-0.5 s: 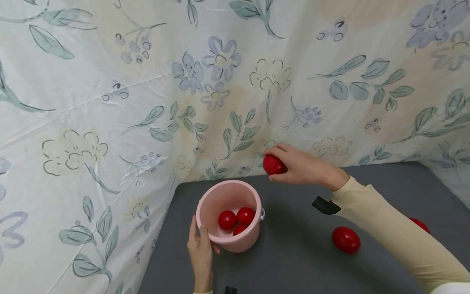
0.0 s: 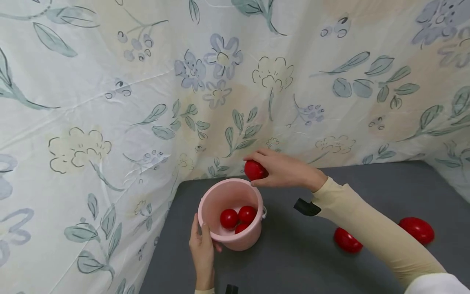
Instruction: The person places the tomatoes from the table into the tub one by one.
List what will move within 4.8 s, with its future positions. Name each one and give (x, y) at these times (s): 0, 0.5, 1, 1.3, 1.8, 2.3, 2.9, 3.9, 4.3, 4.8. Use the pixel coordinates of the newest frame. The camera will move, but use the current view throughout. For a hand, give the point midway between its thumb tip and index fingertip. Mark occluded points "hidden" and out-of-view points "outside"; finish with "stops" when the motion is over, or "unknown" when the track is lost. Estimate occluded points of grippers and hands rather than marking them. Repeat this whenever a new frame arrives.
red tomato: (255, 170) (234, 175) (220, 185) (226, 204) (231, 217) (232, 218) (234, 222) stops
right hand: (250, 174) (229, 180) (217, 192) (222, 209) (229, 223) (233, 224) (234, 227) (226, 213) (243, 195) (308, 179)

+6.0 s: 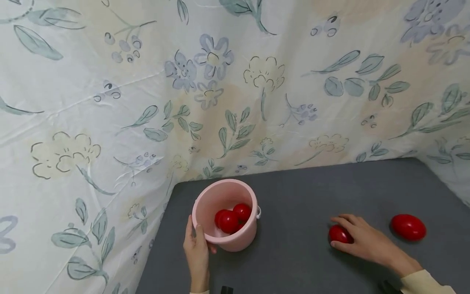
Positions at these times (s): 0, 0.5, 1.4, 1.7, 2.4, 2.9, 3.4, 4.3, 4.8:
red tomato: (340, 235) (339, 236) (335, 206) (336, 185) (329, 162) (301, 166) (264, 171) (231, 199) (235, 206)
right hand: (333, 235) (334, 239) (327, 208) (329, 188) (321, 166) (294, 170) (259, 176) (226, 204) (233, 212)

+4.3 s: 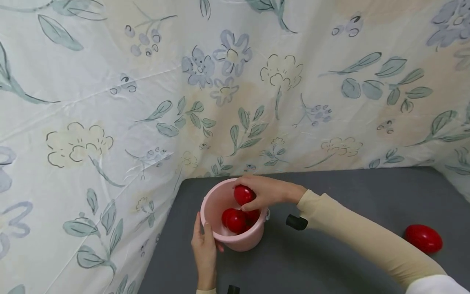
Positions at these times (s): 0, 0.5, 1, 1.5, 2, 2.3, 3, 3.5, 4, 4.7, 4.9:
red tomato: (245, 195) (246, 204) (247, 208) (243, 216) (243, 218) (244, 216) (251, 216) stops
red tomato: (424, 238) (424, 238) (424, 238) (424, 238) (424, 238) (424, 238) (424, 238) (424, 238) (424, 238) (424, 228) (424, 227)
right hand: (240, 201) (244, 210) (247, 213) (246, 221) (248, 225) (246, 223) (320, 170) (398, 173) (409, 204) (407, 230) (406, 228)

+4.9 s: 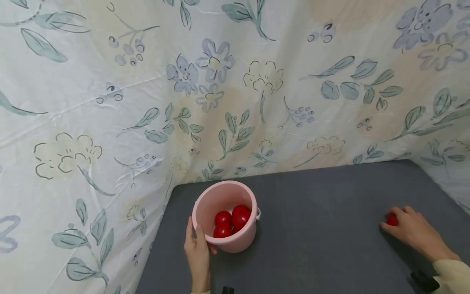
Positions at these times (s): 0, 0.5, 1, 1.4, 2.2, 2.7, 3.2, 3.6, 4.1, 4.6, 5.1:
red tomato: (394, 220) (375, 187) (371, 133) (336, 145) (251, 167) (227, 168) (205, 185) (211, 207) hidden hidden hidden
right hand: (389, 222) (367, 188) (359, 137) (325, 149) (246, 172) (221, 176) (204, 195) (216, 222) (218, 230) (219, 228) unknown

